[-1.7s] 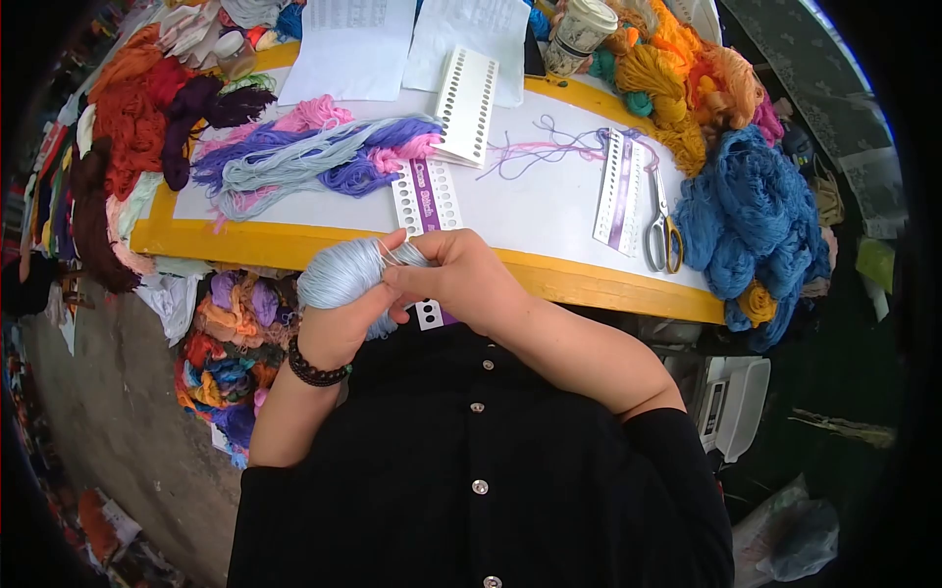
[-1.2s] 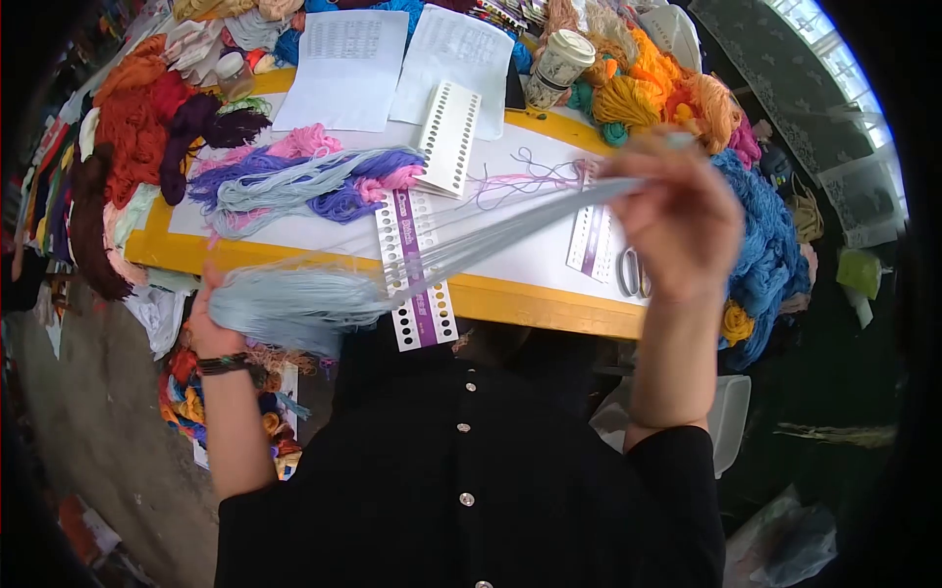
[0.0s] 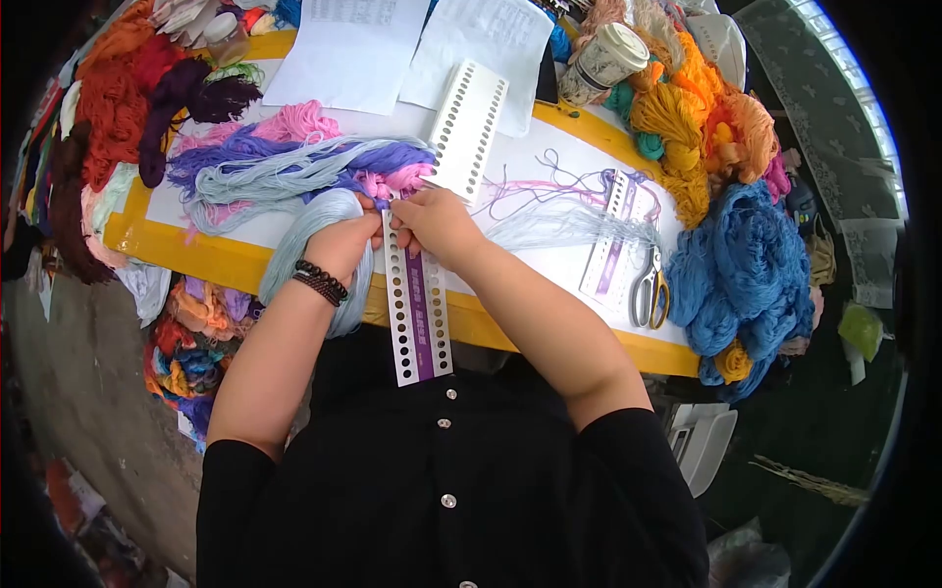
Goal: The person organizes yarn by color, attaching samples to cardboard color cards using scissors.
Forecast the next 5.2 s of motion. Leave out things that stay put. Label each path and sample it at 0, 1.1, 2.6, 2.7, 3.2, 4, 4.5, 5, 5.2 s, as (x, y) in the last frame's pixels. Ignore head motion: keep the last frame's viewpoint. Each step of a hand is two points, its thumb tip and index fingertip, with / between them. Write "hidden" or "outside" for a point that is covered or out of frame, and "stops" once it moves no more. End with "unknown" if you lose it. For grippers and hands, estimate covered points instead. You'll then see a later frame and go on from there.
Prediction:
large light blue yarn skein: (312, 235) (300, 235) (193, 266) (195, 270) (212, 320) (402, 378) (371, 422) (365, 416) (365, 410)
thin bunch of light blue strands: (523, 229) (499, 246) (290, 191) (285, 184) (272, 172) stops
white and purple punched card with thick yarn bundles: (417, 291) (418, 296) (452, 178) (458, 120) (449, 128) stops
white and purple punched card with thin threads: (614, 235) (614, 235) (614, 235) (614, 235) (617, 223) (529, 299) stops
left hand: (380, 212)/(372, 205) (361, 211)/(365, 192) (151, 232)/(161, 218) (159, 232)/(165, 216) (158, 282)/(169, 260) (425, 389)/(470, 316) (404, 410)/(427, 376) (404, 408)/(411, 376) (406, 401)/(411, 370)
right hand: (395, 207)/(399, 230) (407, 219)/(404, 221) (480, 209)/(482, 210) (467, 188)/(478, 208) (590, 245)/(619, 223) (446, 386)/(436, 351) (439, 436)/(423, 412) (443, 417)/(429, 406) (445, 407)/(427, 398)

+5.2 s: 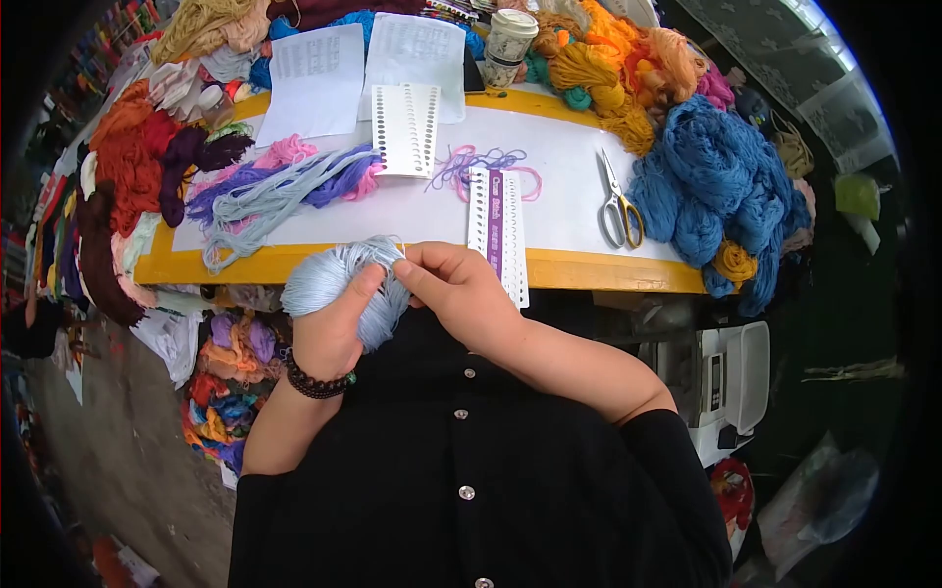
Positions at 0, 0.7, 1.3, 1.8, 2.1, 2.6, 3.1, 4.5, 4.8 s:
large light blue yarn skein: (339, 284) (340, 286) (237, 340) (237, 334) (223, 346) (367, 323) (373, 314) (502, 257) (419, 312)
thick bunch of light blue strands: hidden hidden (428, 341) (615, 349) (669, 353) (781, 334) (850, 360) (589, 265) (702, 287)
left hand: (368, 267)/(371, 247) (366, 271)/(372, 256) (140, 286)/(137, 299) (164, 316)/(160, 309) (175, 325)/(174, 318) (346, 276)/(352, 286) (355, 256)/(363, 260) (552, 249)/(558, 249) (347, 227)/(333, 256)
right hand: (400, 268)/(390, 274) (395, 279)/(391, 279) (542, 349)/(539, 365) (779, 327)/(774, 333) (784, 333)/(779, 341) unknown

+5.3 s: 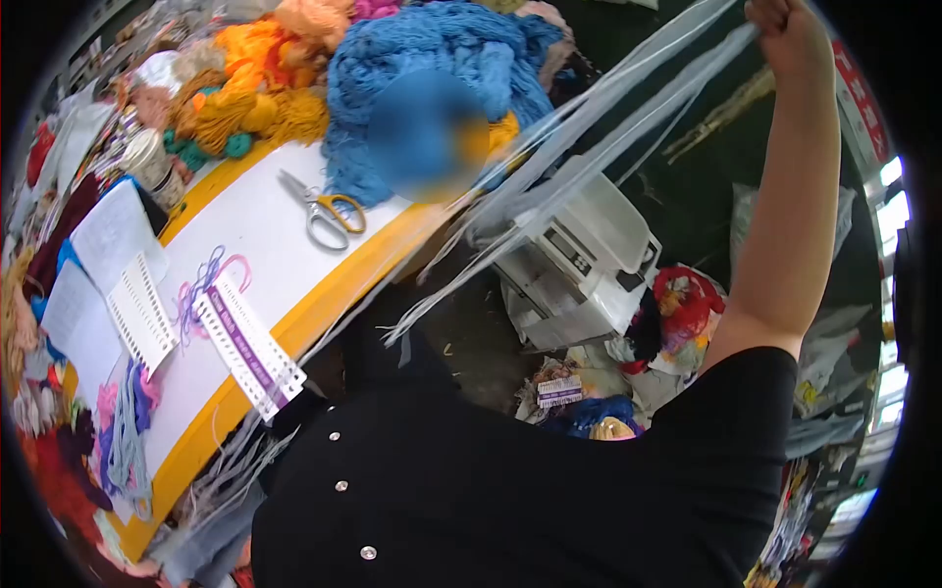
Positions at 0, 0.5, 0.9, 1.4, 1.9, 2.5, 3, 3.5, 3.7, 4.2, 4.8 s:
large light blue yarn skein: (203, 541) (207, 523) (211, 509) (216, 490) (212, 495) (209, 459) (207, 420) (208, 422) (200, 481) (192, 529) hidden
thick bunch of light blue strands: (589, 147) (607, 184) (615, 201) (594, 218) (594, 218) (389, 271) (234, 381) (245, 377) (275, 357) (564, 214) (677, 163)

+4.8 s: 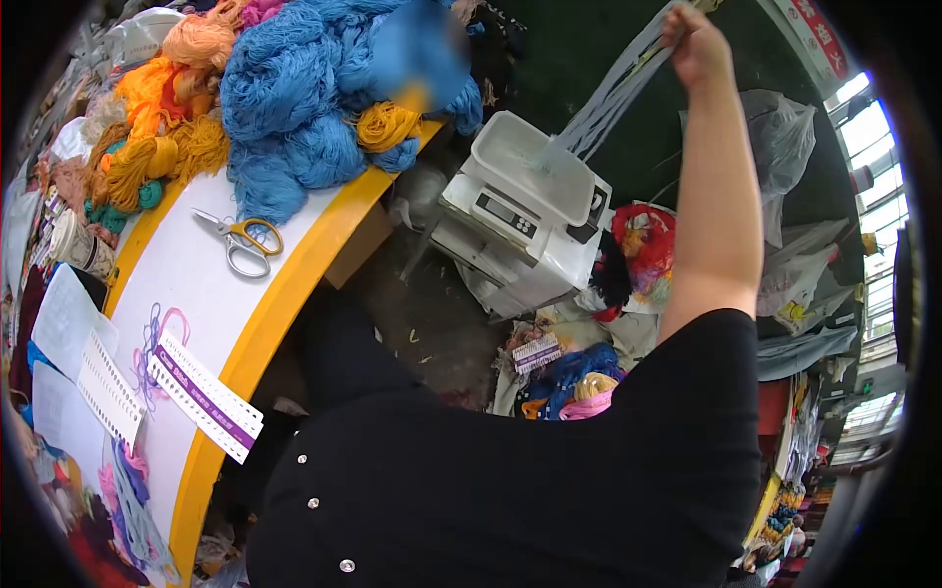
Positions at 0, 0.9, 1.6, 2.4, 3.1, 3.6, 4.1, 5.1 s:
large light blue yarn skein: hidden hidden (220, 541) (199, 457) (182, 463) (205, 576) (210, 567) (222, 549)
thick bunch of light blue strands: (606, 100) (534, 174) (534, 174) (247, 354) (200, 410) (451, 193) (621, 74) (529, 177)
left hand: (180, 559)/(175, 547) (172, 533)/(172, 524) (176, 552)/(174, 545) (200, 427)/(227, 408) (189, 433)/(199, 420) unknown
right hand: (683, 1)/(685, 10) (534, 222)/(551, 199) (530, 216)/(536, 198) (217, 402)/(210, 410) (215, 395)/(214, 412) outside unknown

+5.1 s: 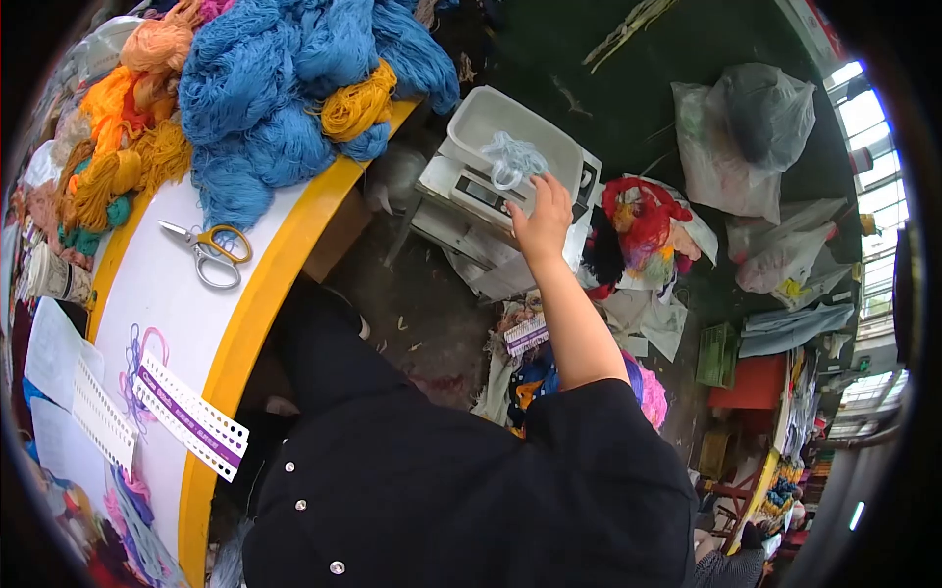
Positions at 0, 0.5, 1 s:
left hand: (175, 555)/(171, 548) (177, 559)/(170, 550) outside/(179, 582)
right hand: (512, 207)/(534, 179) (517, 200)/(513, 177) (488, 190)/(493, 182)

